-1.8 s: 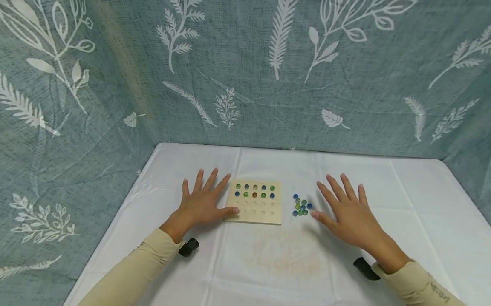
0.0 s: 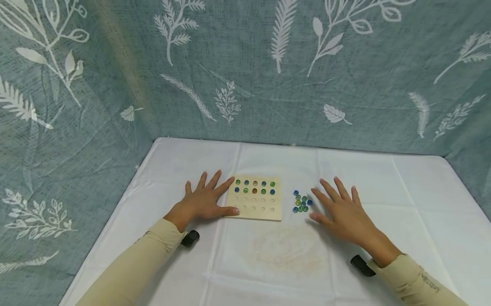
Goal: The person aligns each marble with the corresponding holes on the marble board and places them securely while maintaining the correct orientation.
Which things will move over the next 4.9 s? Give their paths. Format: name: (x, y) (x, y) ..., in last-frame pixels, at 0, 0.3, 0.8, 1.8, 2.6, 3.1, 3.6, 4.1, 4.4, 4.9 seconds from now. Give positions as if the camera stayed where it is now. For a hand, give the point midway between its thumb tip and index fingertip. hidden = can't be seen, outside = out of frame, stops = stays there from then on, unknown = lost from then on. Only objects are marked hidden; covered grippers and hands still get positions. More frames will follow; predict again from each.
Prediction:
dark blue glass marble: (310, 202) (310, 202) (310, 202) (310, 201) (310, 200) (309, 198) (305, 195) (302, 195) (299, 195) (294, 195)
right hand: (299, 200) (299, 200) (300, 201) (298, 201) (300, 199) (298, 198) (294, 196) (290, 197) (288, 197) (283, 197)

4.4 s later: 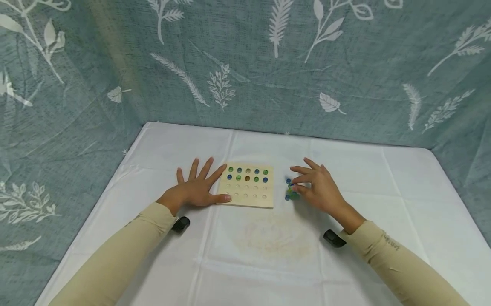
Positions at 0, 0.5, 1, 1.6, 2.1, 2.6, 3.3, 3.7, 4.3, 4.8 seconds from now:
dark blue glass marble: (292, 184) (287, 185) (284, 187) (277, 187) (272, 187) (268, 187) (264, 186) (259, 186) (254, 186) (250, 186)
right hand: (281, 186) (276, 186) (273, 188) (267, 188) (260, 189) unknown

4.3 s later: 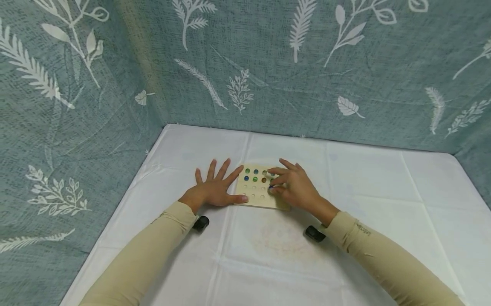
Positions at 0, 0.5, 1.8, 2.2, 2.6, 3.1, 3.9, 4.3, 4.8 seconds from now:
dark blue glass marble: (271, 187) (266, 187) (257, 184) stops
right hand: (260, 188) (255, 188) (246, 185) (243, 184) (242, 184) unknown

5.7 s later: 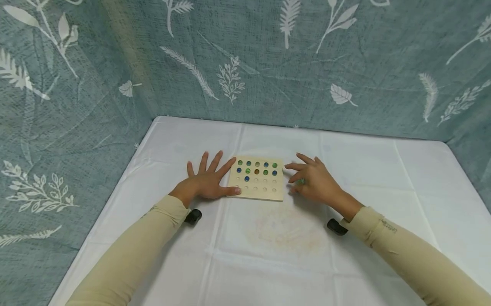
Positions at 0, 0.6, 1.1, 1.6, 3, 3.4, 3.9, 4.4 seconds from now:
blue-green glass marble: hidden (297, 190) (293, 187) (286, 184) (273, 178) (268, 176) (265, 176) (264, 176)
right hand: (279, 186) (285, 191) (281, 190) (275, 183) (259, 178) (255, 178) (252, 178) (251, 176)

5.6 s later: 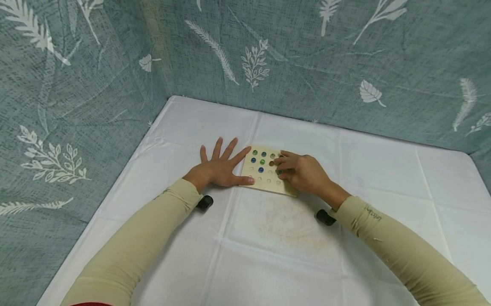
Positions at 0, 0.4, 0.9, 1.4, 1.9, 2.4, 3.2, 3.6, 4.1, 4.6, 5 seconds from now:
right hand: (267, 173) (267, 174) (266, 174) (266, 173) (278, 168) (293, 170) (311, 181) (313, 184) (314, 186) (311, 189) (309, 190)

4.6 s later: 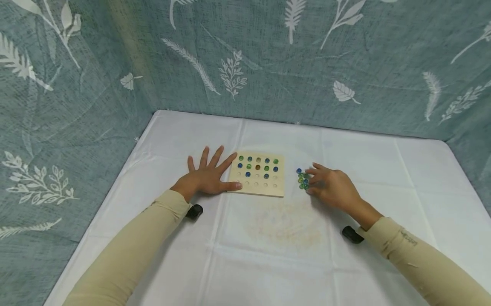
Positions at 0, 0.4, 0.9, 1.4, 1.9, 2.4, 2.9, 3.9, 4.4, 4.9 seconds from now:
green glass marble: (307, 186) (307, 186) (305, 186) (300, 185) (294, 182) (283, 181) (274, 181) (260, 180) (256, 180) (250, 180)
right hand: (296, 188) (295, 189) (294, 188) (289, 185) (280, 181) (270, 180) (261, 180) (247, 180) (242, 179) (238, 180)

